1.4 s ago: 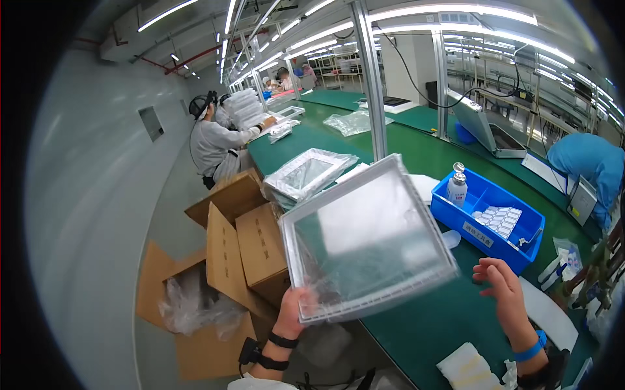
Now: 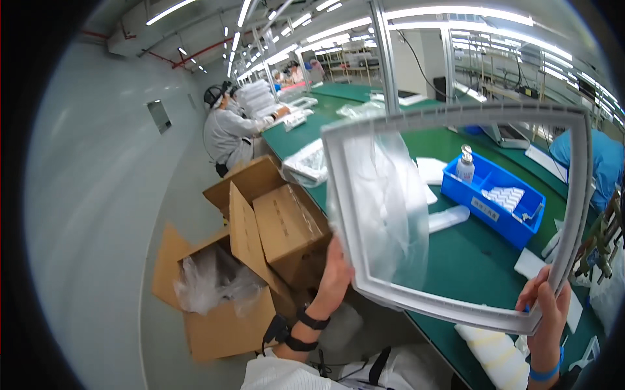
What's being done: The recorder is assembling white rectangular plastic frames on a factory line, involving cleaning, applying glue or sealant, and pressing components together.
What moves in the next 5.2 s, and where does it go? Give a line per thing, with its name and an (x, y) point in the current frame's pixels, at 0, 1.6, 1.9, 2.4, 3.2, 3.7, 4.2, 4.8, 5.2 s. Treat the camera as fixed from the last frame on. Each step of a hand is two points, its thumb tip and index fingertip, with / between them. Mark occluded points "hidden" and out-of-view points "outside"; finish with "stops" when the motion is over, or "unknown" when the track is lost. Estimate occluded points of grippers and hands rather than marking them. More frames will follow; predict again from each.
white rectangular plastic frame: (459, 214) (519, 351) (504, 370) (512, 351) (512, 342) (528, 336) stops
white foam pad with yellow tape: (493, 357) (501, 367) (494, 373) stops
thin grey-white strip: hidden (553, 361) (553, 361) (553, 361) (553, 361) (558, 377) hidden (553, 224) (566, 250)
blue marker pen: hidden (539, 313) (539, 313) (539, 313) (539, 313) (539, 313) (539, 313) (533, 309) (525, 306)
left hand: (354, 264)/(344, 237) (443, 350)/(484, 308) (449, 353)/(484, 308) (443, 356)/(483, 312) (457, 337)/(483, 304) (518, 297)/(530, 294) (539, 323)/(550, 321) (553, 208)/(559, 219) (556, 250)/(556, 261)

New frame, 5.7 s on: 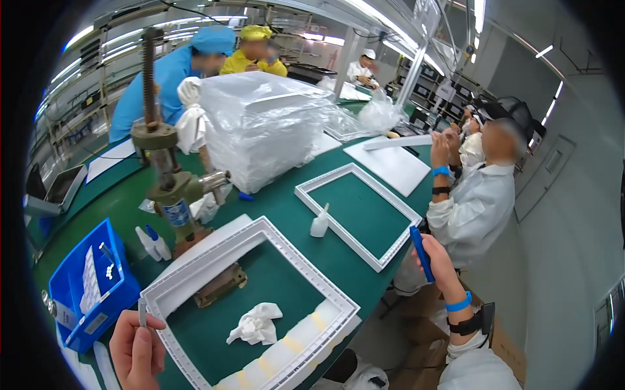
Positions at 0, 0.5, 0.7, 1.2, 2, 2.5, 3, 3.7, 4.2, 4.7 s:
thin grey-white strip: (143, 315) (155, 314) (157, 313) (161, 313) (164, 315) (167, 318) (170, 315) stops
blue marker pen: (422, 253) (419, 260) (415, 254) (412, 251) (417, 248) (344, 268) (323, 251) (320, 247) stops
left hand: (143, 326)/(160, 323) (156, 322)/(171, 321) (158, 321)/(173, 321) (160, 322)/(177, 320) (163, 323)/(178, 325) (166, 327)/(182, 324) (170, 324)/(184, 323) stops
right hand: (422, 241)/(414, 237) (418, 257)/(414, 251) (415, 255)/(411, 249) (415, 256)/(411, 248) (419, 251)/(416, 243) (349, 254)/(342, 259) (328, 240)/(321, 246) stops

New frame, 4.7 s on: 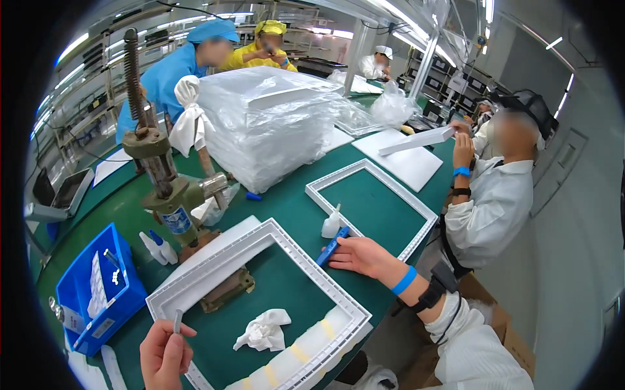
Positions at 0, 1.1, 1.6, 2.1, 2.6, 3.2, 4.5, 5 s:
thin grey-white strip: (178, 324) (212, 378) outside outside outside (224, 369) outside outside
blue marker pen: (333, 247) (300, 351) (326, 387) (335, 384) (342, 379) (303, 372) (332, 383) (342, 376)
left hand: (177, 334)/(189, 333) (252, 378)/(259, 356) (232, 389)/(248, 383) (238, 380)/(253, 365) outside/(262, 381) (156, 334)/(163, 319) (266, 388)/(271, 376) outside/(279, 382)
right hand: (339, 239)/(330, 244) (311, 358)/(292, 343) outside outside outside (299, 371)/(276, 375) outside outside/(311, 386)

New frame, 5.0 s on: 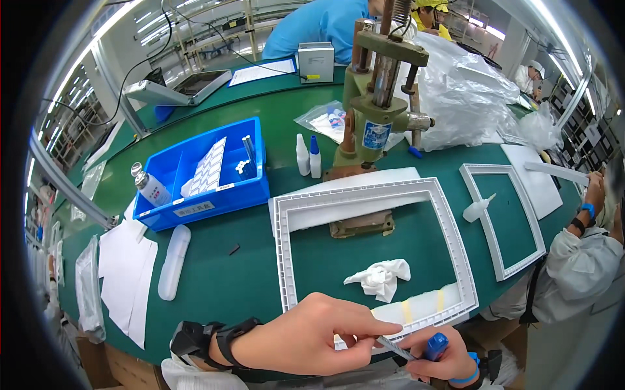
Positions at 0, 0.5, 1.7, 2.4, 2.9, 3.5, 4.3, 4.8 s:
left hand: (367, 344)/(399, 329) (364, 346)/(387, 337) outside (362, 373)/(375, 366) (357, 384)/(365, 381) (366, 388)/(360, 378) outside/(382, 388) outside/(401, 386)
right hand: (408, 368)/(402, 346) (406, 370)/(394, 347) outside (396, 376)/(403, 381) (391, 385)/(377, 379) (380, 378)/(373, 372) (395, 389)/(395, 383) (417, 364)/(413, 362)

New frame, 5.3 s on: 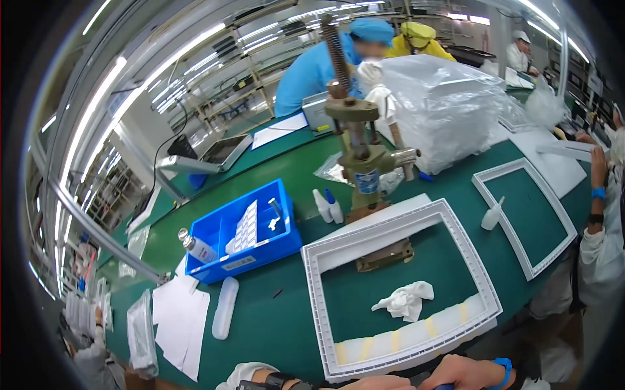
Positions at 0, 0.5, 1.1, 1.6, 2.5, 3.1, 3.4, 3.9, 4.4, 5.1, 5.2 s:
blue marker pen: (444, 387) hidden hidden (473, 385) hidden hidden hidden hidden hidden hidden hidden
left hand: outside (357, 257)/(358, 252) (367, 226)/(364, 221) (369, 235)/(373, 228) (427, 326)/(423, 321) outside/(439, 383) outside outside outside (446, 280)/(450, 274) (463, 260)/(465, 255)
right hand: outside outside outside outside (453, 371)/(450, 372) (437, 371)/(434, 370) (442, 385)/(440, 383) outside outside outside outside

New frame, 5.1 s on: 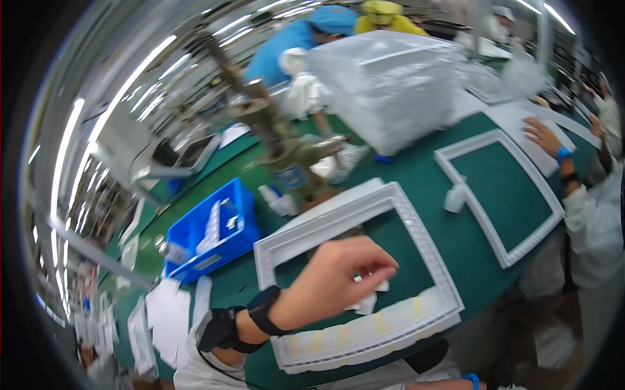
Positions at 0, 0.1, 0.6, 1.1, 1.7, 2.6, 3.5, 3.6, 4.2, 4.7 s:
blue marker pen: hidden hidden hidden hidden hidden outside (403, 385) (402, 386) (403, 384) (425, 380)
left hand: (389, 275)/(394, 268) (411, 251)/(415, 246) (420, 239)/(426, 235) (419, 242)/(428, 238) (425, 236)/(416, 249) (433, 237)/(431, 245) outside outside outside outside
right hand: outside outside outside outside outside outside outside outside outside (407, 385)/(405, 365)

